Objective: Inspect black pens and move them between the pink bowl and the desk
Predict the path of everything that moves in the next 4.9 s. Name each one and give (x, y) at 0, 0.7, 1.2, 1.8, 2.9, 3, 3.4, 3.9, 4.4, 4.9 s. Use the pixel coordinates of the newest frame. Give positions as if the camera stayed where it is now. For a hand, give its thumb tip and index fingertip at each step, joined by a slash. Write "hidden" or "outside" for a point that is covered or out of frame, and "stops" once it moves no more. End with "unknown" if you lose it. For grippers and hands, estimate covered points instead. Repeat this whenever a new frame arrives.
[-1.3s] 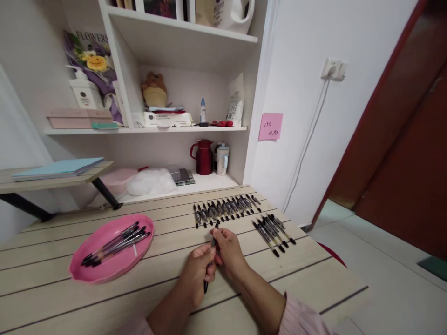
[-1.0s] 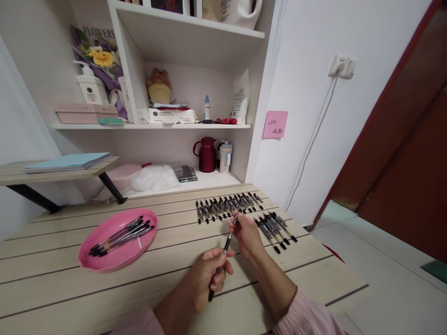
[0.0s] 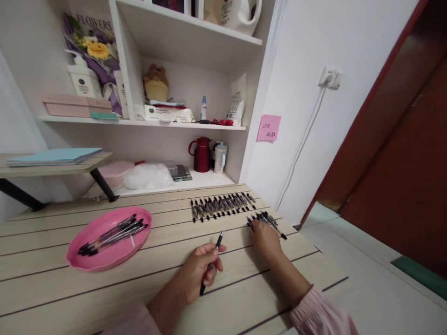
left hand: (219, 251)/(224, 250) (221, 251)/(225, 251) (221, 251)/(225, 251) (221, 251)/(224, 249) (224, 253)/(227, 251) (224, 253)/(227, 252) (222, 247)/(221, 252) (221, 246)/(220, 251) stops
right hand: (254, 232)/(253, 231) (254, 233)/(258, 236) (285, 236)/(286, 240) (273, 250)/(278, 256) (257, 242)/(262, 251) (240, 237)/(244, 247) (222, 229)/(227, 240) (224, 229)/(223, 239) (221, 232)/(218, 237) (222, 234)/(219, 238)

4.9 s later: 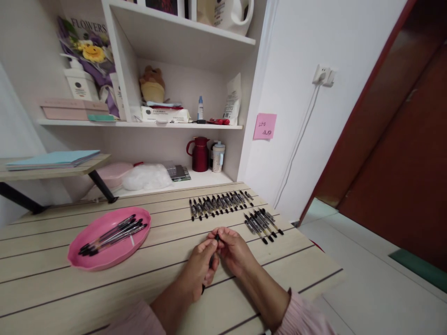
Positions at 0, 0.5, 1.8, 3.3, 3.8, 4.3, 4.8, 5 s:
black pen: (210, 263) (210, 265) (211, 264) (212, 263) (212, 263) (211, 263) (210, 258) (212, 254)
left hand: (219, 239)/(221, 248) (218, 240)/(221, 249) (218, 240)/(221, 249) (219, 241)/(222, 251) (220, 241)/(222, 251) (219, 241)/(222, 251) (213, 238)/(217, 246) (209, 239)/(211, 240)
right hand: (219, 230)/(216, 235) (219, 229)/(215, 236) (219, 227)/(216, 236) (266, 249)/(262, 253) (260, 233)/(258, 236) (260, 232)/(257, 234) (252, 240)/(254, 246) (220, 273)/(224, 279)

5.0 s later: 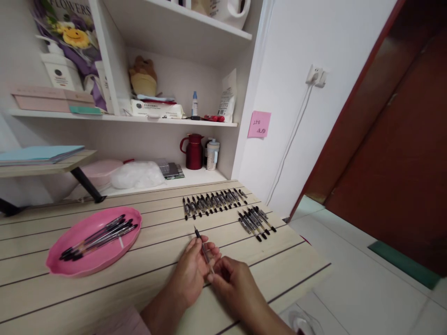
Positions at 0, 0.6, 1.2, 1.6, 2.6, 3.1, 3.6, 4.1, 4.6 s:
black pen: (206, 255) (241, 230) (243, 228) (242, 230) (245, 230) stops
left hand: (203, 239)/(204, 240) (206, 240)/(210, 238) (210, 242)/(213, 241) (212, 244)/(215, 243) (213, 246)/(216, 245) (137, 225)/(137, 229) (112, 237)/(115, 240) (110, 238)/(111, 240) (214, 239)/(210, 244)
right hand: (213, 273)/(217, 280) (251, 241)/(249, 243) (249, 237)/(251, 240) (248, 239)/(251, 241) (249, 239)/(250, 239) (196, 253)/(199, 251) (189, 260)/(191, 262) (192, 256)/(193, 262) (211, 221)/(203, 224)

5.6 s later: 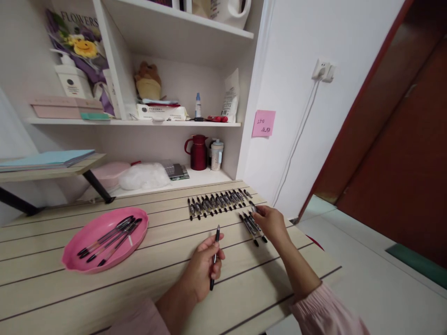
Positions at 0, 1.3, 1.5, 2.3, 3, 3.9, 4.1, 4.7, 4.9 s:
left hand: (220, 245)/(222, 237) (225, 243)/(222, 248) (222, 242)/(223, 248) (221, 241)/(224, 248) (222, 243)/(225, 249) (222, 244)/(226, 250) (222, 244)/(226, 250) (222, 243)/(222, 247) (220, 242)/(218, 243)
right hand: (252, 213)/(252, 213) (221, 226)/(226, 235) (222, 227)/(224, 235) (225, 225)/(220, 230) (228, 222)/(224, 224) (251, 238)/(249, 235) (251, 237)/(250, 235) (253, 248)/(255, 255) (228, 276)/(229, 280)

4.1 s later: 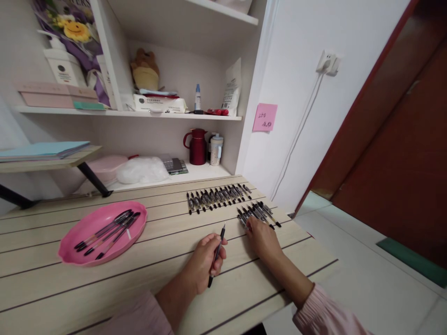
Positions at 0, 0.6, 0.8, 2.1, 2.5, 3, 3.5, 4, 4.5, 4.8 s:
black pen: (217, 257) (221, 255) (220, 249) (241, 223) stops
left hand: (222, 237)/(225, 244) (222, 236)/(222, 240) (220, 236)/(218, 237) (223, 237)/(225, 235) stops
right hand: (250, 231)/(249, 229) (252, 241)/(254, 248) (227, 269)/(229, 273) (247, 235)/(247, 235) (247, 236)/(247, 235) (282, 247)/(280, 251) (257, 248)/(260, 252) (252, 242)/(256, 247) stops

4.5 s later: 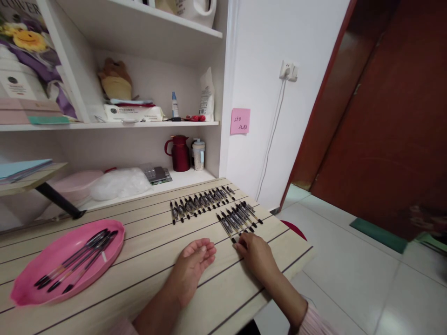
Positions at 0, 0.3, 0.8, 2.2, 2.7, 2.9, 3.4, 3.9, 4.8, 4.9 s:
black pen: hidden hidden hidden (84, 269) (84, 269) (92, 254) (83, 242) (184, 264) (185, 268) (184, 269)
pen cap: hidden hidden hidden hidden hidden hidden (106, 218) (192, 228) (223, 204) (220, 217)
left hand: (208, 247)/(208, 242) (209, 248)/(208, 242) (209, 248)/(208, 243) (209, 249)/(208, 242) (155, 228)/(156, 223) (96, 243)/(91, 250) (97, 245)/(92, 249) (192, 245)/(191, 255) (194, 250)/(199, 245) (194, 250)/(199, 246)
right hand: (238, 245)/(241, 249) (238, 246)/(240, 250) (264, 219)/(266, 224) (264, 222)/(266, 224) (219, 270)/(224, 279) stops

